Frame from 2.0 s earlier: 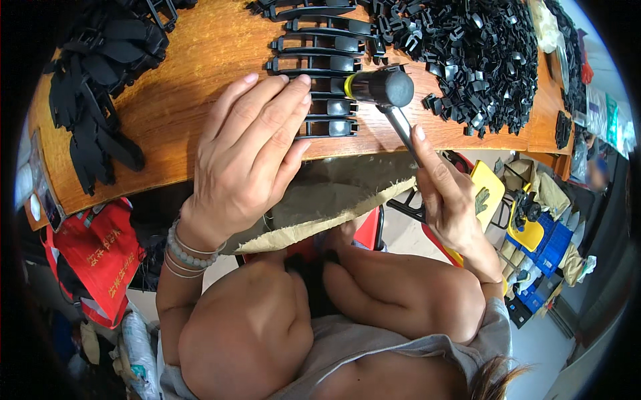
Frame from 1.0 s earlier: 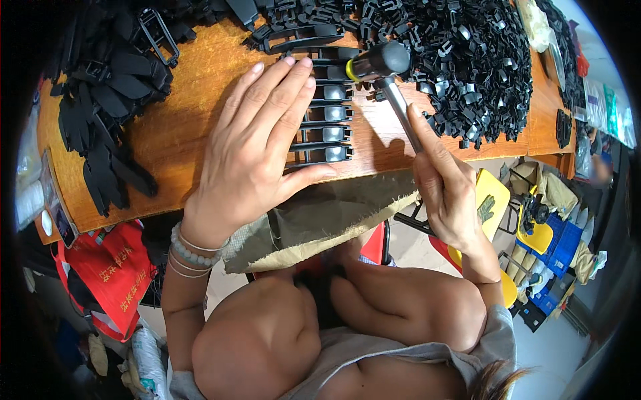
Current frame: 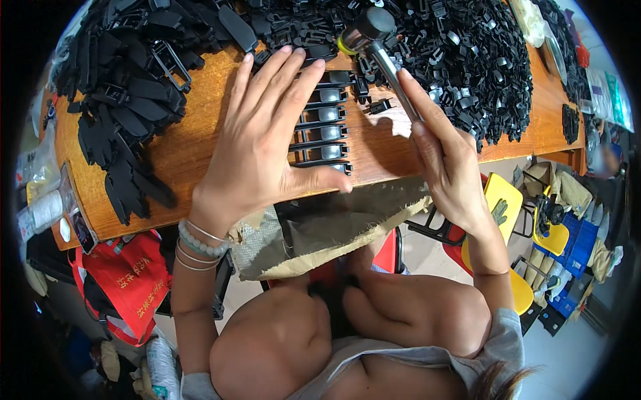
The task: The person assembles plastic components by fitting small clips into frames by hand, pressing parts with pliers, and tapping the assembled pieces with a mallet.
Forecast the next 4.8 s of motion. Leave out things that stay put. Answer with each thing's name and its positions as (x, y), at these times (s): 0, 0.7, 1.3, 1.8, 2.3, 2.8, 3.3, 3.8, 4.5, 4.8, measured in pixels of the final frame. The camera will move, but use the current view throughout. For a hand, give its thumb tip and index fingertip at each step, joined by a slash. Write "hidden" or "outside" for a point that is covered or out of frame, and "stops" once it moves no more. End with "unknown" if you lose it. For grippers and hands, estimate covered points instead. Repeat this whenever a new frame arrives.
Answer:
small mallet with black and yellow head: (399, 92) (554, 112) (542, 125) stops
brown woven paper sack: (329, 232) (329, 232) (329, 232) (323, 191) (315, 183) (320, 201) (321, 195) (319, 203) (326, 220) (320, 231)
left hand: (345, 189)/(318, 62) (337, 164)/(317, 64) (335, 208)/(328, 128) (316, 212)/(301, 215) (345, 212)/(332, 211) (241, 242)/(246, 236) (182, 309)/(189, 294) (139, 243)/(141, 234) (271, 138)/(269, 121) (327, 82)/(322, 49)
right hand: (414, 125)/(403, 74) (547, 109)/(560, 95) (524, 126)/(533, 115) (476, 274)/(480, 264) (437, 278)/(437, 273) (414, 251)/(415, 245) (361, 232)/(364, 224) (334, 237)/(328, 215) (308, 240)/(312, 230) (308, 199)/(323, 176)

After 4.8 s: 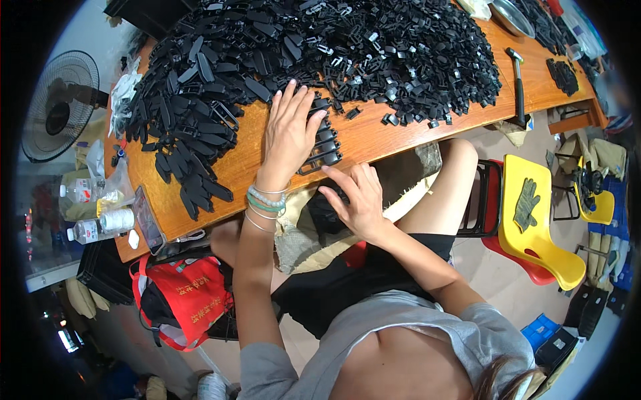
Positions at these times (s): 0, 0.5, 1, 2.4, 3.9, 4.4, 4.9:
row of black plastic frames: (317, 135) (320, 141) (296, 147) (291, 144) stops
left hand: (319, 111)/(312, 92) (334, 146)/(319, 108) (292, 161)/(273, 140) (308, 184)/(289, 150) (301, 186)/(291, 174) (299, 186)/(287, 170) (300, 184)/(287, 171)
right hand: (324, 190)/(326, 167) (325, 188)/(332, 164) (326, 168)/(329, 142) (304, 84)/(303, 74) (320, 185)/(314, 172) (338, 99)/(328, 90) (338, 113)/(322, 106)

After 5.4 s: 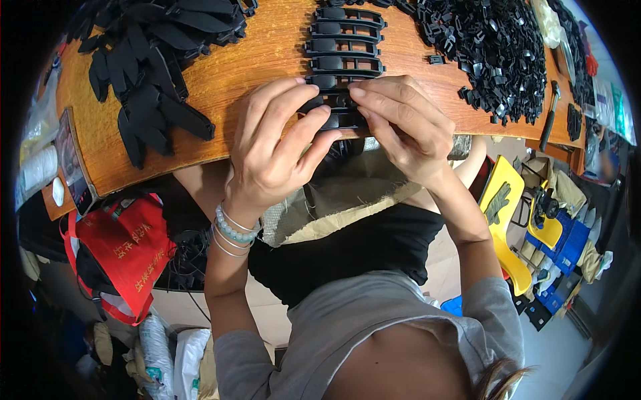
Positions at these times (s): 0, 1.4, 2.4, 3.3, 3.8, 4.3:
left hand: (330, 131)/(322, 110) (110, 165)/(80, 171) (98, 101)/(75, 102) (354, 223)/(331, 160) (338, 256)/(314, 214) (301, 183)/(304, 159)
right hand: (364, 110)/(357, 95) (427, 101)/(422, 90) (460, 45)/(458, 20) (441, 37)/(438, 21) (457, 35)/(444, 14) (406, 23)/(407, 9)

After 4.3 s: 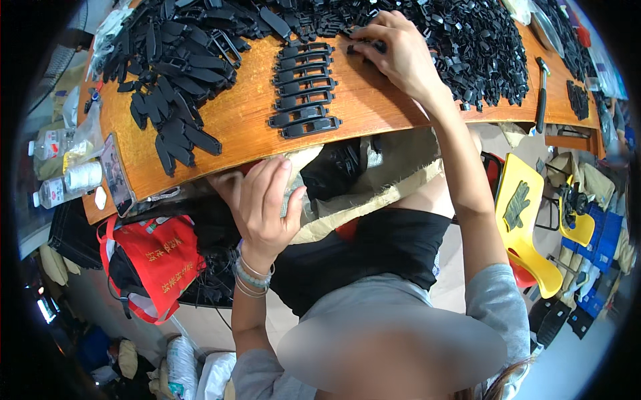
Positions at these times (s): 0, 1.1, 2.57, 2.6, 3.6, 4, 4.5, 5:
small black plastic clip: (355, 48) (319, 94) stops
small black plastic clip: hidden hidden hidden hidden (358, 47) (347, 54) (311, 68) (310, 69)
left hand: (291, 185)/(284, 161) (315, 141)/(302, 111) (340, 135)/(308, 94) (340, 135)/(309, 94) (343, 136)/(307, 85) (346, 135)/(307, 87) stops
right hand: (361, 45)/(359, 34) (368, 87)/(361, 72) (322, 80)/(326, 75) (321, 81)/(325, 75) (357, 56)/(351, 42) (354, 62)/(342, 43) (315, 66)/(312, 59) (316, 63)/(308, 53)

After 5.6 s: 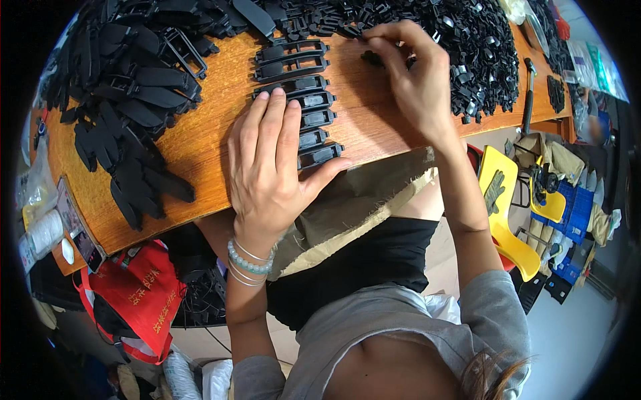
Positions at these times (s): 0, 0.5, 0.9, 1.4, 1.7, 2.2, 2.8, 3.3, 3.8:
small black plastic clip: hidden (362, 32) (310, 59) (309, 63) (309, 63) hidden hidden hidden hidden
small black plastic clip: hidden hidden hidden hidden (349, 31) (309, 43) (311, 40) stops
left hand: (336, 156)/(293, 104) (357, 154)/(300, 73) (356, 154)/(296, 78) (355, 151)/(296, 78) (355, 151)/(298, 78) (359, 152)/(300, 81) (364, 152)/(300, 84) (368, 155)/(302, 83) (368, 156)/(302, 84)
right hand: (376, 43)/(372, 37) (371, 38)/(374, 28) (322, 53)/(320, 45) (333, 38)/(331, 32) (354, 36)/(361, 22) (323, 46)/(320, 35) (319, 37)/(316, 28) stops

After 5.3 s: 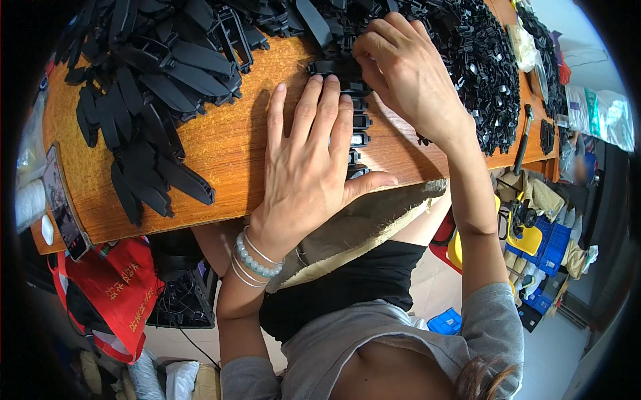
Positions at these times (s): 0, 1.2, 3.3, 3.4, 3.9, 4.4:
flat black pressing tool: hidden hidden (365, 183) (366, 176) (370, 169) (358, 169)
left hand: (389, 181)/(341, 101) (384, 171)/(340, 92) (314, 182)/(316, 173) (318, 182)/(318, 174) (322, 185)/(319, 175) (311, 183)/(315, 174)
right hand: (365, 61)/(368, 54) (312, 42)/(319, 11) (506, 199)/(415, 221) (512, 193)/(420, 220) (511, 189)/(419, 212) (497, 162)/(413, 199)

